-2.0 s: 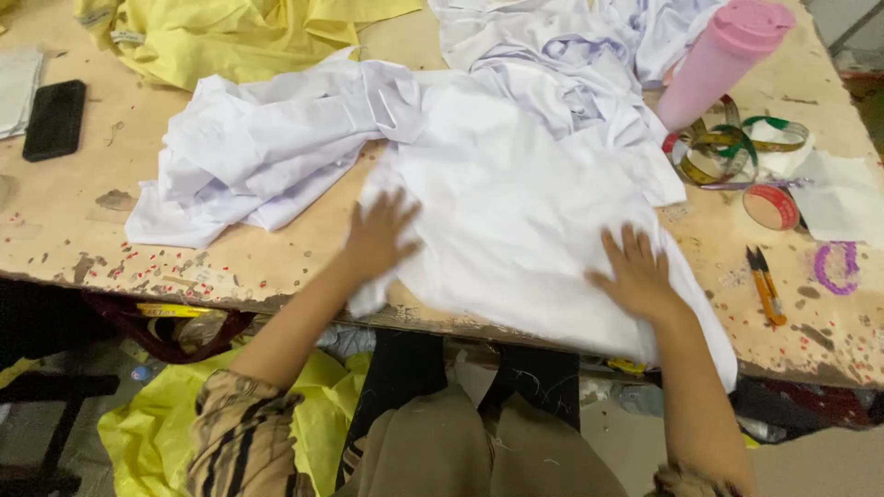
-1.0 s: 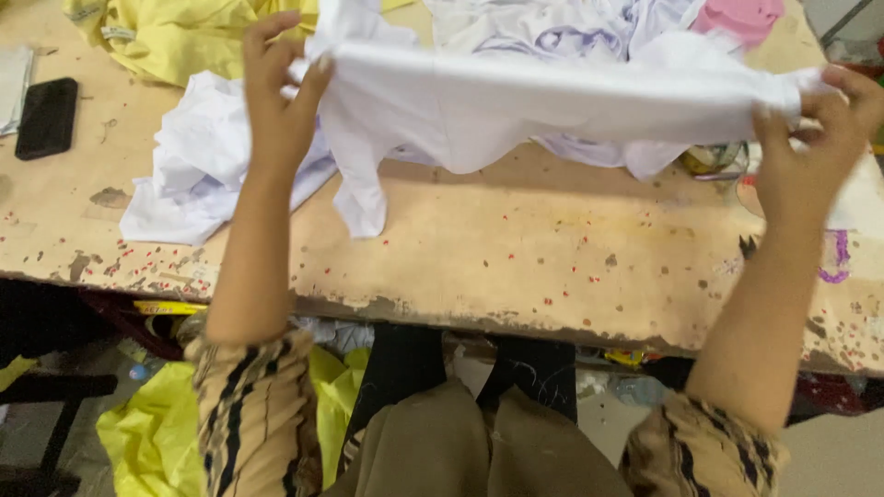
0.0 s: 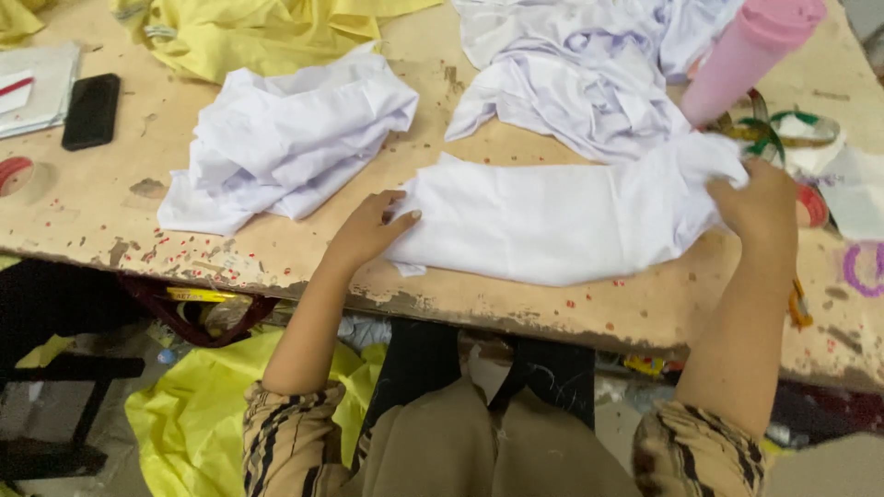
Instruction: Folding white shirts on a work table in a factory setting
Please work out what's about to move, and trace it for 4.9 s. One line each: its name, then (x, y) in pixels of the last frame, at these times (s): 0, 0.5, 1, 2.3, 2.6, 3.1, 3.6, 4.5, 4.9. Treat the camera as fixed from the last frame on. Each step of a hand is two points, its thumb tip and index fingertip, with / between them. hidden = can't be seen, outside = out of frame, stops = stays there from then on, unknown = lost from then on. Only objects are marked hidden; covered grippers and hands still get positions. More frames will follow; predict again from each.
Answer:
white shirt: (559, 218) (455, 218) (262, 72) stops
white shirt: (566, 76) (566, 76) (569, 63) (486, 300) (531, 315) (503, 289) (506, 315) (502, 223) (514, 260)
left hand: (417, 214)/(405, 197) (440, 225)/(402, 159) (251, 110)/(188, 107) (484, 199)/(478, 180) (437, 277)/(431, 239) (432, 241)/(438, 212) (400, 309)/(412, 303) (391, 216)/(405, 211) (408, 189)/(410, 186)
right hand: (718, 182)/(731, 172) (477, 250)/(469, 205) (562, 132)/(589, 104) (565, 281)/(563, 250) (687, 266)/(672, 244) (604, 268)/(608, 235) (636, 337)/(631, 321) (655, 235)/(655, 226) (653, 164)/(671, 158)

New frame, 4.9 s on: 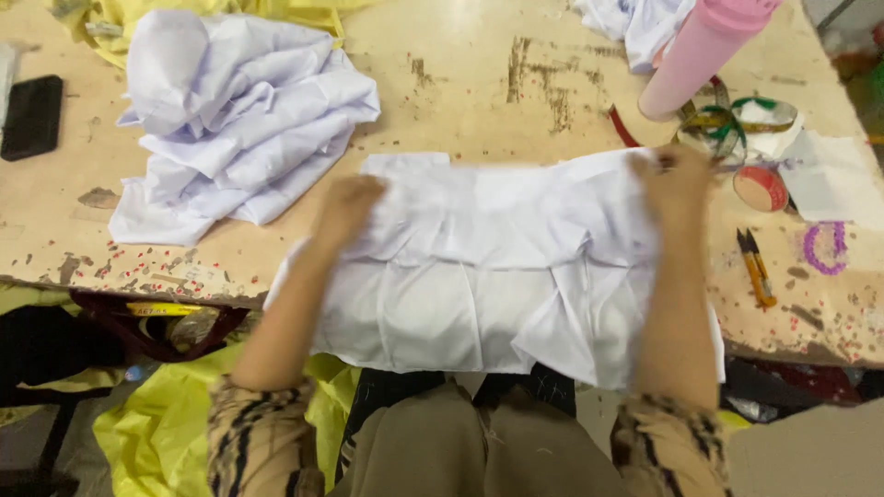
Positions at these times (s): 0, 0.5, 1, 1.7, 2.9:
white shirt: (497, 262) (392, 217) (516, 132) (502, 148) (511, 166)
left hand: (386, 195)/(387, 192) (259, 22)/(258, 5) (501, 93)/(489, 124) (447, 179)/(457, 170) (443, 186)/(452, 175)
right hand: (631, 160)/(649, 154) (444, 259)/(423, 247) (490, 195)/(503, 137) (546, 195)/(560, 159) (572, 207)/(601, 166)

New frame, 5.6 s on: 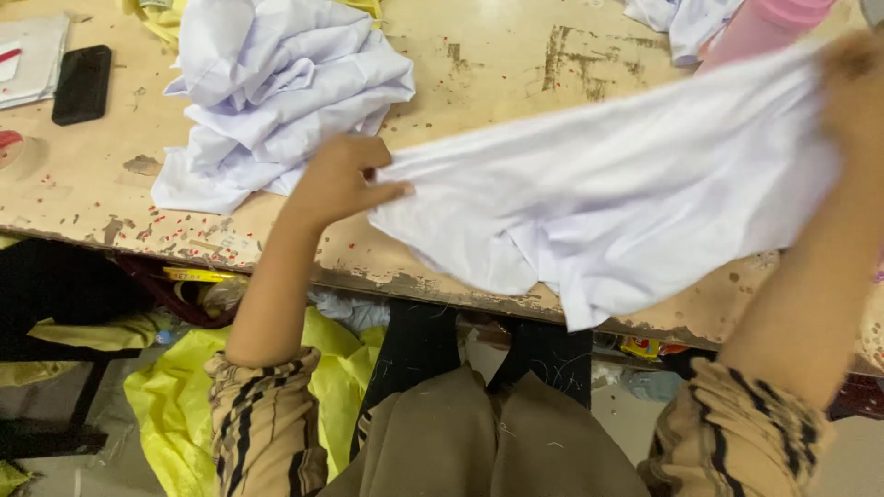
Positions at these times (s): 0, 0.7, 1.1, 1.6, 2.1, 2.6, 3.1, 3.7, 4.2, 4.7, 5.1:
white shirt: (615, 193) (571, 228) (568, 225) (571, 205) (573, 149) (505, 138) (529, 122) (520, 167) (524, 181) (525, 130) (520, 137)
left hand: (408, 193)/(388, 176) (400, 182)/(397, 173) (391, 176)/(389, 172) (402, 176)/(392, 194) (384, 186)/(381, 173) (402, 175)/(392, 156) (360, 135)/(364, 142) (382, 230)/(389, 221) (424, 233)/(404, 259) (432, 59)/(417, 30) (375, 173)/(401, 172)
right hand: (820, 85)/(817, 88) (710, 149)/(711, 151) (710, 153)/(719, 157) (739, 165)/(741, 160) (759, 22)/(775, 33) (520, 207)/(510, 205) (716, 194)/(693, 170) (648, 267)/(628, 253) (613, 287)/(600, 283) (638, 70)/(650, 41) (641, 236)/(623, 215)

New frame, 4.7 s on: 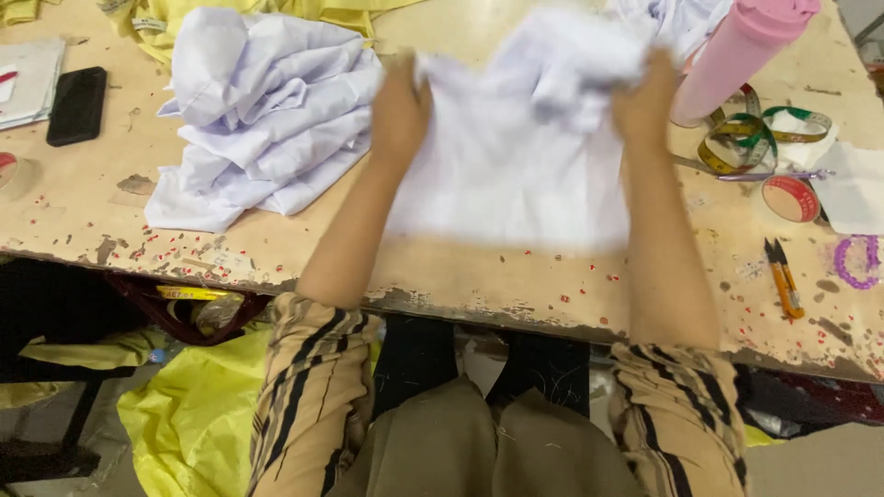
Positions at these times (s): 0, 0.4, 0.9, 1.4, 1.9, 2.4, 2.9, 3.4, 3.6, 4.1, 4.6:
white shirt: (518, 145) (514, 153) (488, 227) (473, 214) (510, 238) (512, 215) (522, 175) (506, 218) (502, 221) (544, 222) (584, 217)
left hand: (424, 78)/(410, 51) (371, 191)/(396, 189) (449, 304)/(449, 257) (310, 115)/(295, 116) (446, 266)/(442, 267) (388, 224)/(351, 188) (336, 101)/(273, 58) (366, 192)/(361, 165) (341, 173)/(319, 158) (446, 226)/(441, 196) (480, 200)/(486, 170)
right hand: (628, 85)/(638, 57) (637, 248)/(619, 227) (525, 305)/(516, 274) (619, 185)/(624, 182) (586, 241)/(590, 222) (657, 221)/(712, 187) (801, 126)/(799, 99) (588, 195)/(597, 171) (652, 192)/(655, 191) (497, 225)/(519, 156) (787, 209)/(769, 195)

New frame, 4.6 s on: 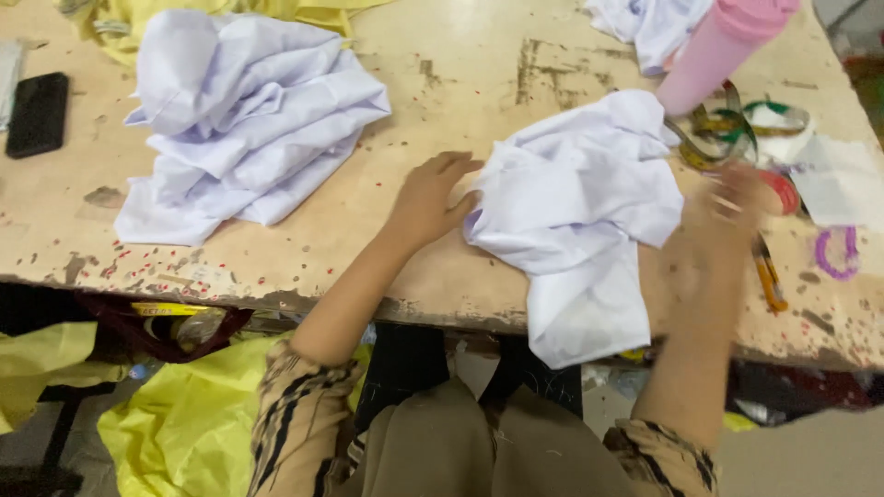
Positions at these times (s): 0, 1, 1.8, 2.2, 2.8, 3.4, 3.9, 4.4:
white shirt: (580, 214) (534, 216) (550, 217) (551, 225) (551, 235) (523, 242) (516, 258) (523, 260)
left hand: (474, 200)/(480, 168) (454, 193)/(430, 156) (461, 200)/(464, 180) (501, 177)/(507, 180) (516, 197)/(501, 178) (445, 178)/(419, 172) (446, 244)/(430, 245) (463, 238)/(472, 212)
right hand: (775, 199)/(758, 186) (565, 185)/(562, 172) (526, 196)/(521, 189) (510, 243)/(496, 236) (504, 263)/(487, 252) (468, 270)/(459, 272) (487, 223)/(477, 223) (515, 228)/(511, 236)

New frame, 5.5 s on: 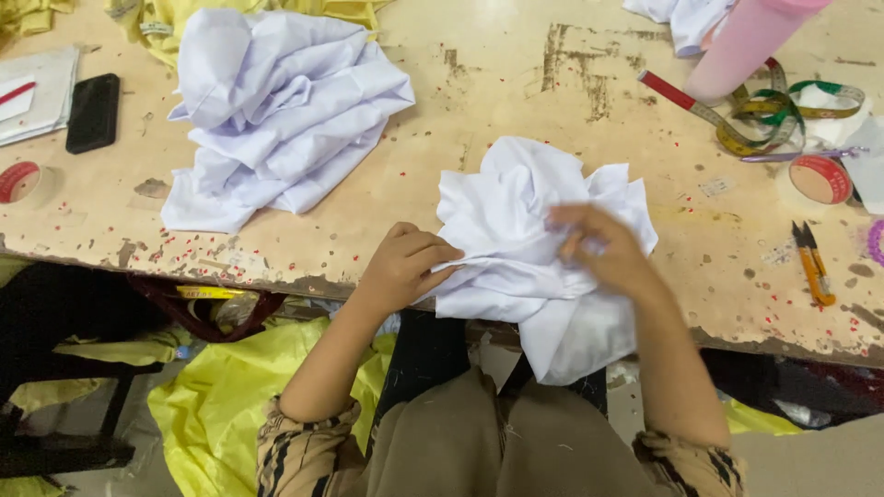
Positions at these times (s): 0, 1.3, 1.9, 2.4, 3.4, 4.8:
white shirt: (541, 248) (548, 235) (537, 234) (551, 200) (544, 202) (545, 192)
left hand: (458, 264)/(461, 256) (476, 220)/(485, 205) (440, 176)/(447, 174) (428, 145)/(444, 136) (406, 125)/(405, 111) (402, 128)/(399, 113)
right hand: (552, 264)/(551, 227) (512, 205)/(511, 197) (579, 147)/(584, 135) (685, 132)/(683, 141) (693, 124)/(711, 104) (674, 200)/(677, 204)

